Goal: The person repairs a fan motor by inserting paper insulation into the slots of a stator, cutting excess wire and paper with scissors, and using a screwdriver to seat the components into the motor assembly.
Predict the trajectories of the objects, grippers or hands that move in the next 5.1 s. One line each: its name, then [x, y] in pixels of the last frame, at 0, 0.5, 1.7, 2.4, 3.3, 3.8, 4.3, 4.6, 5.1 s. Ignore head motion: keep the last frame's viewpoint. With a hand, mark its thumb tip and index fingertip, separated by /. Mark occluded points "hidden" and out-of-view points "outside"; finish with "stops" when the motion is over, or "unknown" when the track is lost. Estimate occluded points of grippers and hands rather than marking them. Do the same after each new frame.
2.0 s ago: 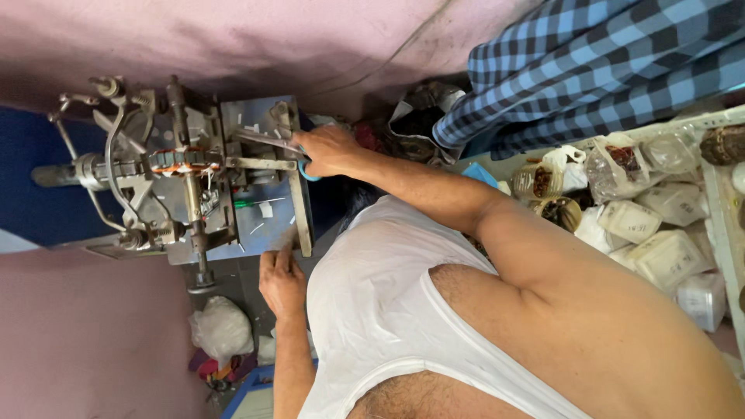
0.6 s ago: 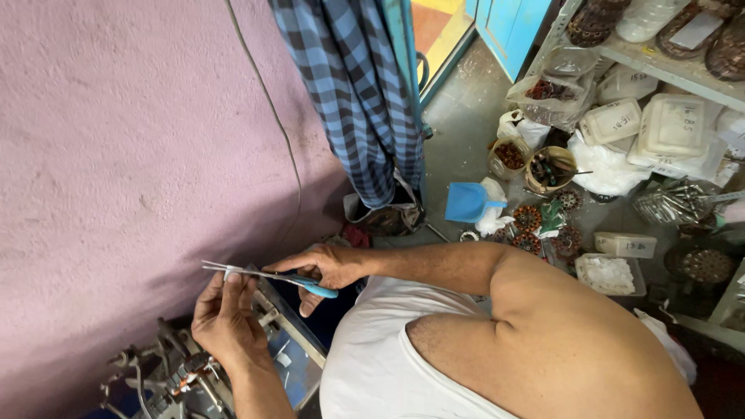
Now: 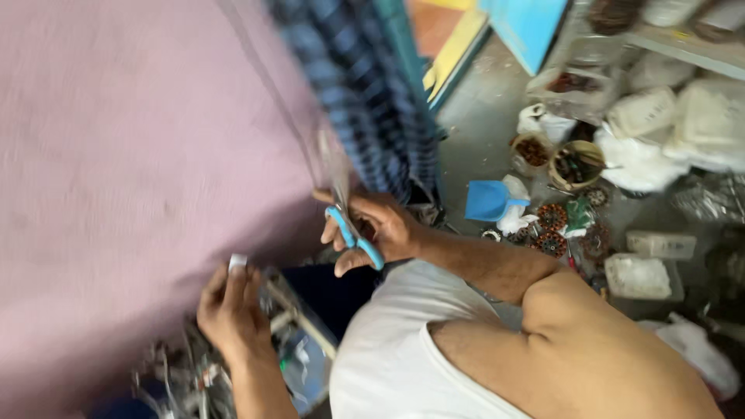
blue-handled scissors: [342, 214] [300, 229] [359, 220] [341, 249] [311, 270] stops
small white insulation paper piece: [237, 263] [241, 211] [234, 303] [274, 280] [295, 270] [272, 261] [271, 264] hidden hidden
copper-wound fan stator: [141, 301] [141, 301] [141, 301] [141, 301] [141, 301] [255, 277] [256, 277] [254, 280] [253, 287]
left hand: [237, 268]/[229, 265] [241, 216]/[235, 211] [235, 306]/[225, 299] [270, 285]/[265, 280] [302, 273]/[291, 270] [272, 278]/[247, 268] [276, 276]/[253, 267] [275, 279]/[248, 270] [274, 282]/[248, 274]
right hand: [347, 270]/[326, 189] [332, 268]/[290, 216] [396, 234]/[349, 223] [349, 245]/[325, 257] [299, 268]/[289, 265] [276, 259]/[268, 256] [274, 263]/[264, 262] [270, 263]/[261, 264] [273, 270]/[264, 269]

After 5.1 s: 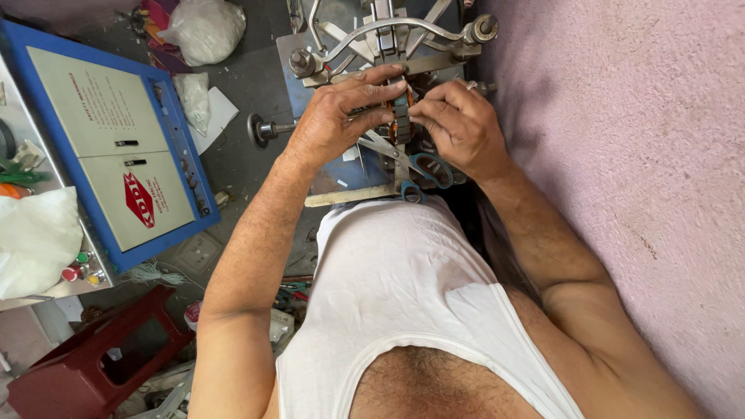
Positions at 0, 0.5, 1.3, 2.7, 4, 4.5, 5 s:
copper-wound fan stator: [400, 113] [396, 108] [401, 106] [381, 142] [373, 144] [358, 141] [344, 143]
left hand: [392, 122]/[405, 87] [389, 126]/[405, 91] [393, 127]/[408, 98] [387, 133]/[402, 102] [389, 135]/[399, 99] [386, 132]/[396, 98] [380, 107]/[385, 73]
right hand: [410, 119]/[414, 111] [409, 126]/[408, 119] [415, 129]/[414, 124] [411, 135]/[412, 126] [411, 118]/[414, 111] [406, 117]/[414, 114] [400, 137]/[405, 135]

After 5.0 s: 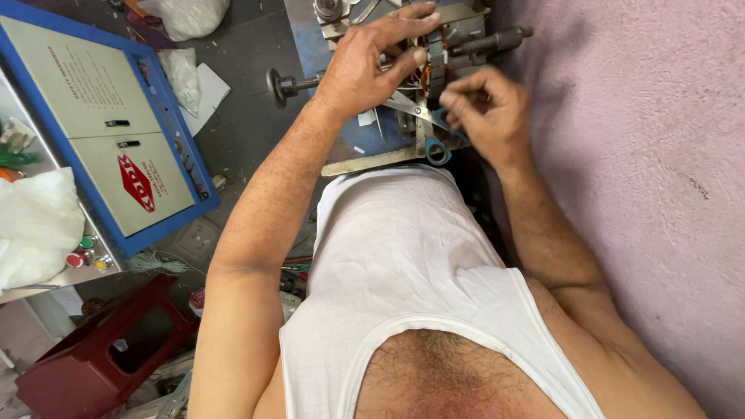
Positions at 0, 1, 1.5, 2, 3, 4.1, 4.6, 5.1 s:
green-handled screwdriver: [378, 122] [382, 153] [513, 101] [501, 105] [490, 115] [518, 79] [519, 96] [513, 96]
copper-wound fan stator: [434, 64] [424, 67] [416, 76] [417, 80] [415, 82] [411, 81] stops
left hand: [427, 57]/[437, 18] [435, 76]/[449, 20] [434, 82]/[449, 29] [436, 87]/[452, 35] [436, 87]/[450, 37] [434, 88]/[443, 40] stops
right hand: [444, 93]/[449, 91] [410, 167]/[401, 160] [474, 89]/[490, 85] [468, 86]/[502, 78] [463, 95]/[486, 94] [471, 77]/[501, 66] [475, 87]/[505, 85] [467, 89]/[495, 85]

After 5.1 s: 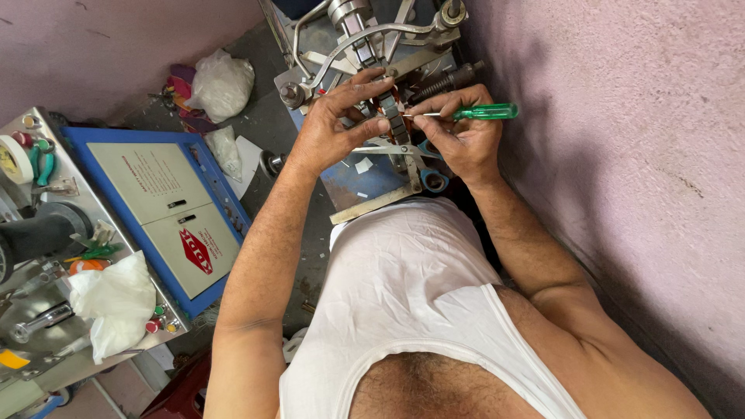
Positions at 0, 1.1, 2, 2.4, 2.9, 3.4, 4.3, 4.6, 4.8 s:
blue-handled scissors: [409, 150] [409, 150] [423, 143] [417, 195] [375, 192] [377, 188] [416, 141] [381, 166] [381, 166]
green-handled screwdriver: [462, 113] [372, 163] stops
small white insulation paper piece: [363, 165] hidden hidden [346, 156] [346, 137] [340, 135] [371, 151] [382, 160] [384, 164]
copper-wound fan stator: [392, 114] [390, 95] stops
left hand: [391, 129]/[388, 84] [358, 184]/[361, 165] [337, 204]/[346, 196] [339, 158]/[338, 144] [345, 140]/[343, 125] [342, 139]/[339, 124] [370, 159]/[371, 144] [385, 165]/[382, 148] [380, 163]/[380, 150]
right hand: [423, 115]/[446, 105] [391, 184]/[398, 172] [452, 159]/[453, 130] [453, 227]/[439, 172] [394, 233]/[391, 166] [393, 230]/[390, 166] [423, 177]/[415, 126] [389, 172]/[383, 155] [390, 172]/[383, 154]

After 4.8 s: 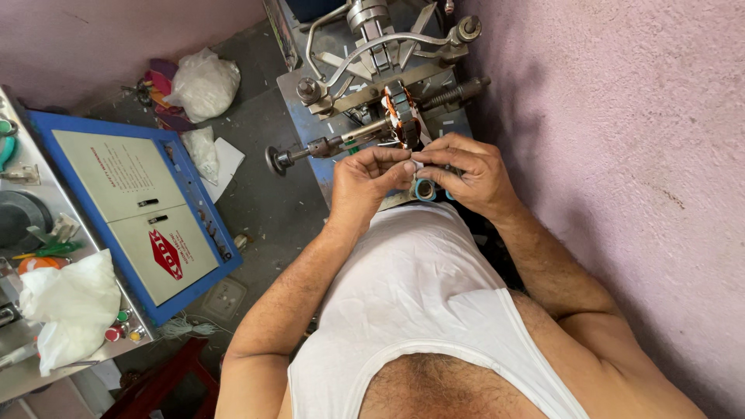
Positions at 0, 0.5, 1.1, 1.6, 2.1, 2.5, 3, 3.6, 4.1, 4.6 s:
small white insulation paper piece: [416, 164] [412, 141] [418, 117] [414, 118] stops
left hand: [408, 164]/[407, 153] [406, 151]/[404, 130] [402, 135]/[405, 93] [402, 133]/[404, 92] [400, 134]/[403, 94] [399, 132]/[400, 92] [401, 134]/[399, 93] [398, 136]/[400, 96] stops
right hand: [420, 172]/[417, 155] [418, 145]/[419, 134] [421, 123]/[424, 117] [417, 123]/[418, 117] stops

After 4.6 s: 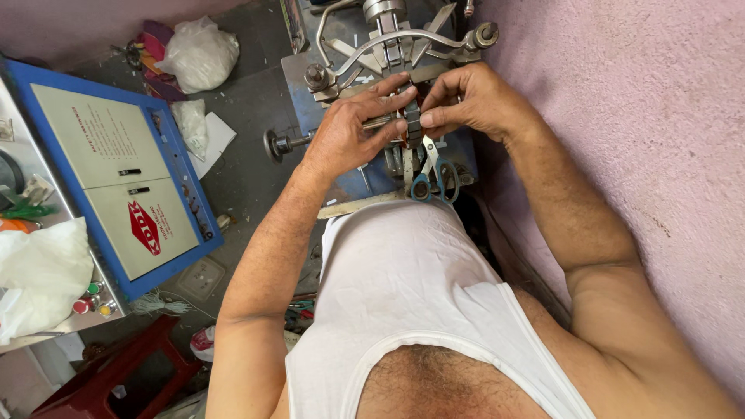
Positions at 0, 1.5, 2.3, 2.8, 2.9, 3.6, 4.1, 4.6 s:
green-handled screwdriver: [364, 178] hidden [460, 158] [452, 167] [448, 169] [424, 184] [452, 186] [478, 158]
copper-wound fan stator: [411, 113] [425, 102] [423, 107] [424, 108] [424, 107] [423, 108] [424, 108] [418, 106]
left hand: [408, 130]/[416, 90] [406, 123]/[417, 50] [412, 129]/[425, 78] [412, 130]/[426, 81] [412, 129]/[425, 81] [412, 127]/[424, 79] [415, 126]/[422, 76] [410, 117]/[414, 79]
right hand: [425, 118]/[426, 111] [366, 165]/[366, 159] [436, 137]/[445, 136] [434, 145]/[441, 146] [433, 146]/[438, 147] [410, 150]/[409, 155] [430, 158]/[435, 160] [453, 143]/[463, 145]

